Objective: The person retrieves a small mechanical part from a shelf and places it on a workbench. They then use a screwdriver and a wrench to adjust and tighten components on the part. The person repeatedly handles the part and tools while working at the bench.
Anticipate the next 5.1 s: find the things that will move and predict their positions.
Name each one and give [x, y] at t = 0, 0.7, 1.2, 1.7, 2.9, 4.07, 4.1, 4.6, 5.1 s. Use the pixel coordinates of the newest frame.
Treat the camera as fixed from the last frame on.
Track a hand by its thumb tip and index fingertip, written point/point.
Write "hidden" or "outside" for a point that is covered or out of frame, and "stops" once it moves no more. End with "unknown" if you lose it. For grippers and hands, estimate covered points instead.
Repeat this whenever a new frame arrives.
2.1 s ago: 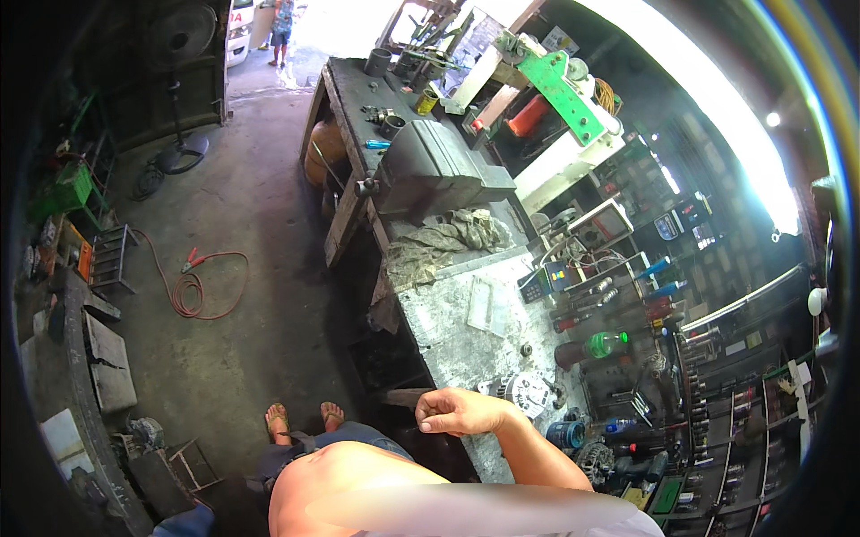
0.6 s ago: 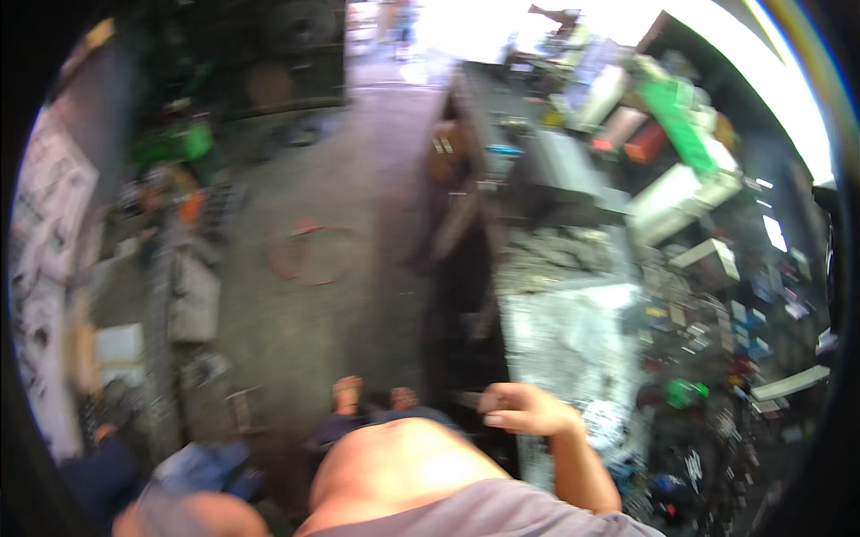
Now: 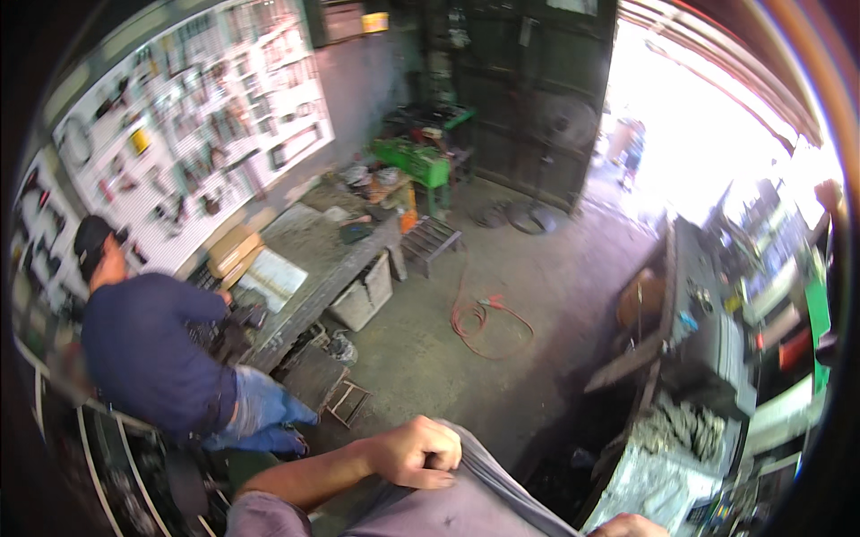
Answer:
left hand: [450, 482]/[427, 465] [363, 488]/[354, 482] [388, 373]/[383, 369] [351, 379]/[348, 389] [355, 293]/[355, 299] [353, 213]/[349, 214] [351, 208]/[347, 209] [340, 208]/[330, 209] [343, 212]/[330, 211]
right hand: outside [523, 483]/[524, 483] [496, 411]/[500, 411] [530, 329]/[531, 336] [499, 254]/[498, 255] [433, 213]/[435, 216] [429, 211]/[431, 215] [387, 169]/[389, 172] [352, 175]/[355, 177]

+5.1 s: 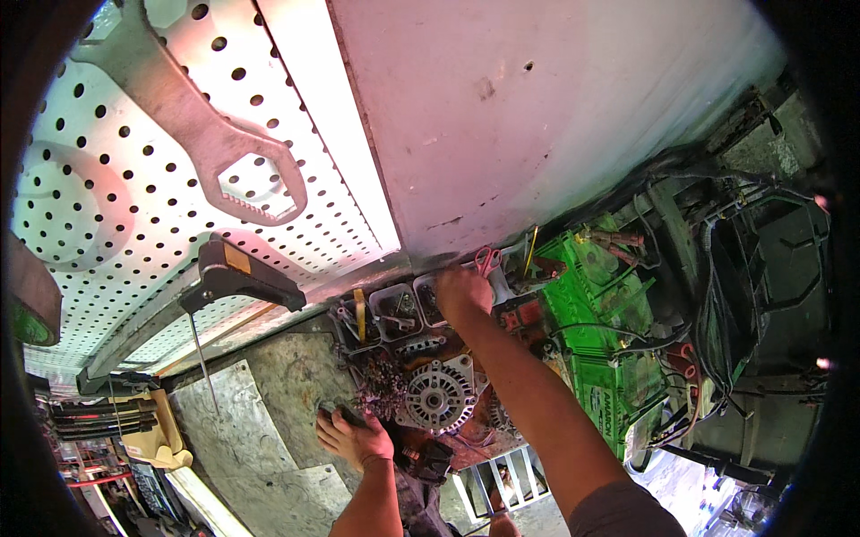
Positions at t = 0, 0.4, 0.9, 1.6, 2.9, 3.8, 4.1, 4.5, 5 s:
right hand: [443, 284]/[449, 286] [521, 286]/[514, 289] [434, 302]/[433, 293] [441, 311]/[436, 304] [507, 334]/[505, 324] [469, 305]/[465, 295] [459, 297]/[455, 289] [441, 296]/[442, 293] [478, 298]/[473, 293]

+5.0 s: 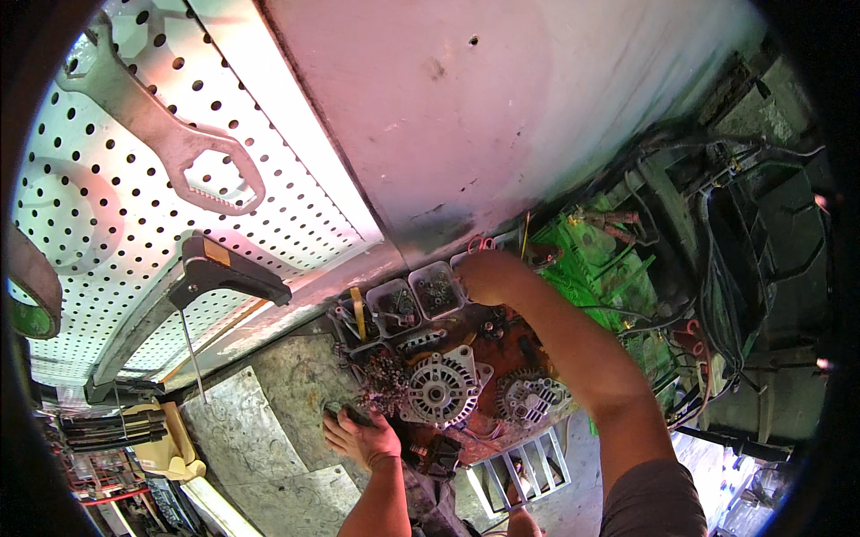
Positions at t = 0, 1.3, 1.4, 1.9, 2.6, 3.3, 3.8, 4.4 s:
left hand: [370, 409]/[339, 409] [371, 411]/[338, 410] [370, 410]/[337, 410] [369, 409]/[338, 410] [370, 409]/[338, 409] [378, 438]/[345, 420] outside outside
right hand: [475, 288]/[471, 285] [469, 278]/[466, 276] [465, 279]/[463, 278] [447, 293]/[445, 289] [436, 299]/[434, 297] unknown

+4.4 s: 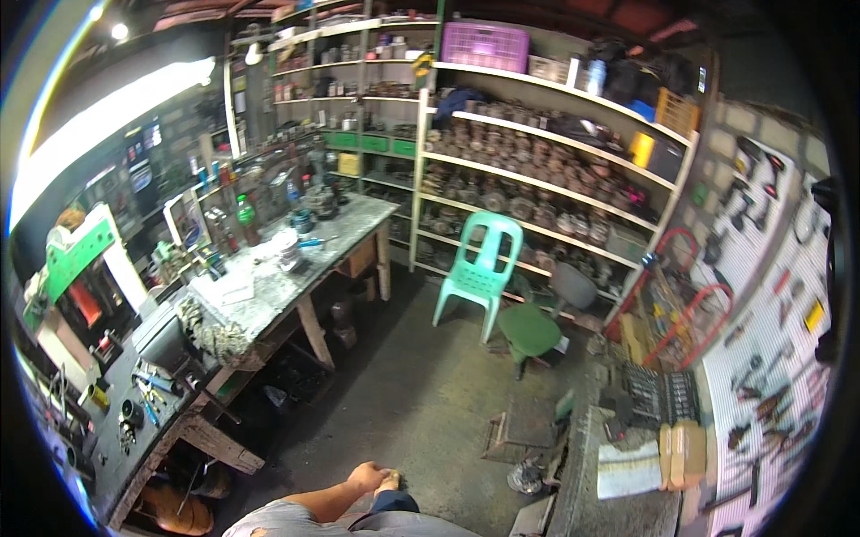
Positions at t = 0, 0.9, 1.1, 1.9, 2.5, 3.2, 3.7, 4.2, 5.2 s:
small metal nut: hidden [364, 319] [347, 303] [327, 277] [315, 262] [306, 263] [306, 262] [307, 260] hidden
left hand: [388, 472]/[380, 473] [362, 319]/[359, 315] [345, 302]/[343, 298] [278, 251]/[276, 252] [277, 254]/[274, 256] [277, 256]/[275, 256] [280, 254]/[274, 250] [302, 259]/[279, 244] [303, 258]/[281, 248]
right hand: [521, 529]/[514, 532] [365, 318]/[366, 322] [347, 304]/[349, 307] [339, 272]/[335, 273] [315, 260]/[313, 263] [307, 261]/[305, 263] [306, 259]/[305, 264] [311, 253]/[309, 263] [311, 238]/[312, 241]

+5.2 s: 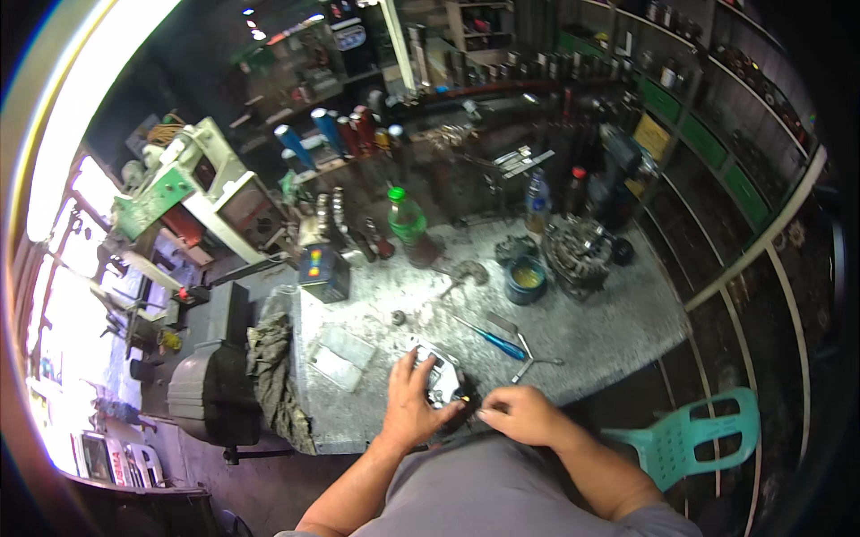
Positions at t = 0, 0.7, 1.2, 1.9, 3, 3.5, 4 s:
right hand: [481, 414]/[484, 411] outside unknown

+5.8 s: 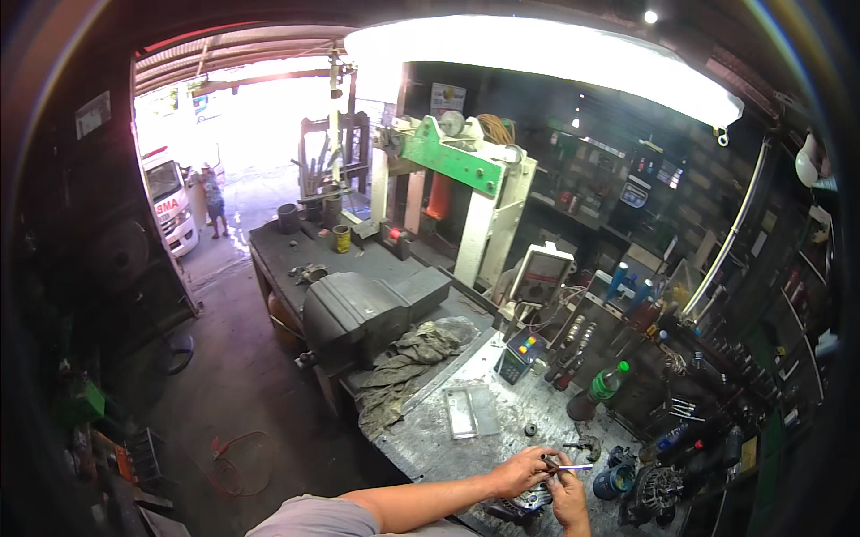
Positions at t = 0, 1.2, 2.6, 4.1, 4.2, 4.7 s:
Y-shaped socket wrench: [562, 469] [556, 457] [557, 468] [553, 468] [550, 469] [543, 473]
left hand: [545, 477]/[552, 470] [537, 472]/[543, 463] [545, 475]/[549, 469] [543, 480]/[547, 473] [544, 477]/[546, 471] [533, 480]/[535, 478]
right hand: [550, 479]/[546, 467] [542, 467]/[546, 459] [566, 465]/[552, 450] [551, 476]/[558, 471] [548, 476]/[557, 472] [540, 469]/[551, 470]

